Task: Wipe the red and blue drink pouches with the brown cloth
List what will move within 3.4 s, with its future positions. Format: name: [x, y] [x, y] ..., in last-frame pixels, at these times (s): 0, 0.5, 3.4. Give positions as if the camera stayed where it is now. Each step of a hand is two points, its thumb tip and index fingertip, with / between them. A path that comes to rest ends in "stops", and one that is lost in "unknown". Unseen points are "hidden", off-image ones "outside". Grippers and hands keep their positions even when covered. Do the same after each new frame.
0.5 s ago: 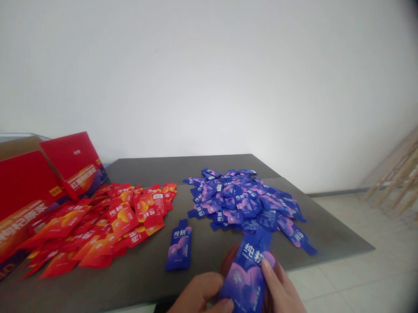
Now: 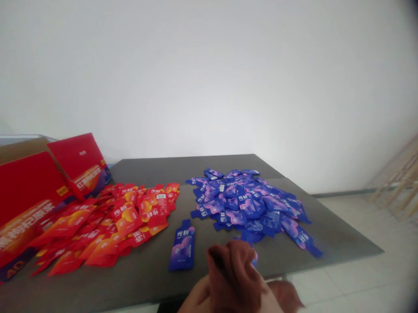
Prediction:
brown cloth: [233, 260] [232, 260] [259, 270]
blue drink pouch: [253, 257] [251, 256] [194, 248]
blue drink pouch: [253, 230] [253, 230] [229, 274]
left hand: [230, 291]/[239, 288] [232, 295]/[239, 294] [235, 306]/[238, 262]

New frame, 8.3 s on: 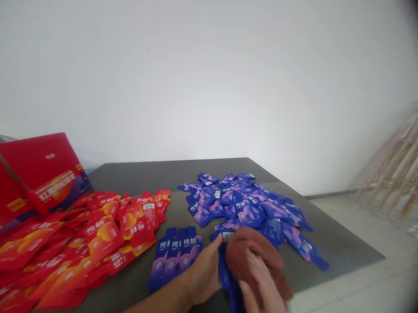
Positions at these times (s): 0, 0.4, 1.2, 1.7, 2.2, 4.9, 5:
brown cloth: [256, 257] [257, 251] [256, 273] [280, 274] [265, 251] [297, 298] [310, 294]
blue drink pouch: [226, 265] [228, 267] [238, 259] [259, 276] [255, 289] [218, 255] [218, 255]
blue drink pouch: [225, 226] [225, 226] [225, 226] [225, 226] [225, 226] [235, 236] [242, 248]
left hand: [227, 236]/[248, 248] [228, 237]/[250, 253] [242, 275]/[241, 237] [253, 290]/[241, 298] [261, 300]/outside [230, 232]/[236, 240] [239, 243]/[247, 250]
right hand: [244, 281]/[241, 260] [253, 262]/[254, 247] [245, 276]/[249, 254] [279, 253]/[273, 247] [265, 266]/[265, 254] [317, 291]/[306, 280] [319, 289]/[312, 273]

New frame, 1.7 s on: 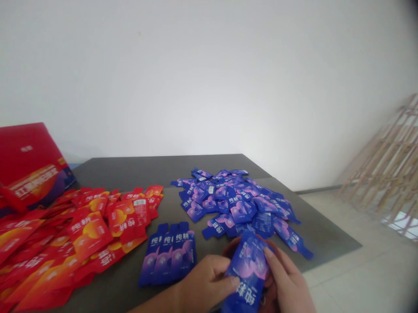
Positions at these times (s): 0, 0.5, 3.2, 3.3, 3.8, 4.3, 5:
brown cloth: [269, 265] [256, 245] [284, 287] [296, 283] [266, 246] [276, 252] [278, 307]
blue drink pouch: [248, 270] [244, 283] [208, 250] stops
blue drink pouch: [221, 225] [221, 225] [230, 232] [238, 245] [249, 286] [252, 279] [263, 285]
left hand: [243, 282]/[232, 290] [250, 291]/[256, 305] [222, 227]/[228, 235] [230, 237]/[239, 244] [248, 274]/[260, 280] [249, 271]/[261, 270] [253, 288]/[241, 312]
right hand: [269, 246]/[263, 240] [255, 259]/[256, 247] [303, 280]/[292, 270] [304, 278]/[299, 263] [265, 254]/[266, 245] [277, 255]/[279, 244] [270, 260]/[257, 251]

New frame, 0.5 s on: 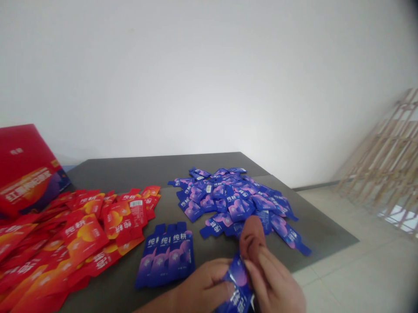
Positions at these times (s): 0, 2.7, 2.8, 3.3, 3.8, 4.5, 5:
brown cloth: [253, 243] [282, 286] [293, 281] [264, 244] [274, 250] [276, 306] [279, 258]
blue drink pouch: [238, 285] [201, 253] stops
blue drink pouch: [219, 223] [227, 232] [235, 244] [246, 286] [249, 279] [260, 285] [260, 308]
left hand: [247, 291]/[253, 305] [219, 227]/[225, 234] [228, 237]/[236, 243] [245, 273]/[257, 279] [246, 270]/[259, 269] [251, 288]/[239, 312] outside
right hand: [253, 258]/[253, 246] [300, 278]/[290, 268] [302, 276]/[297, 261] [263, 253]/[264, 243] [275, 253]/[277, 242] [267, 259]/[255, 249] [256, 275]/[256, 257]

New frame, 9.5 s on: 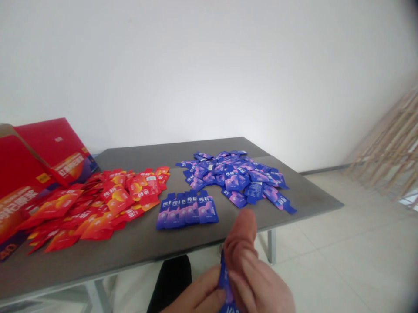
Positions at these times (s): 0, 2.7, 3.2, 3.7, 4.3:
brown cloth: hidden hidden hidden [218, 258] [211, 263]
blue drink pouch: [226, 285] [184, 207] [174, 209] stops
left hand: [234, 295]/[248, 278] [187, 215]/[178, 207] [170, 219]/[167, 211] [225, 267]/[225, 241] [219, 279]/[221, 252]

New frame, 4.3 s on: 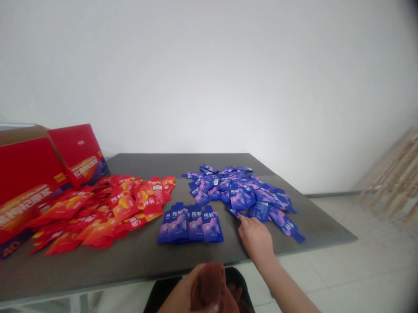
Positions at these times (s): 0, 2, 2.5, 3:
brown cloth: [213, 289] hidden hidden [249, 280]
blue drink pouch: [236, 215] [223, 259] [213, 273] [200, 290]
left hand: [222, 310]/[224, 277] [206, 250]/[225, 254] unknown

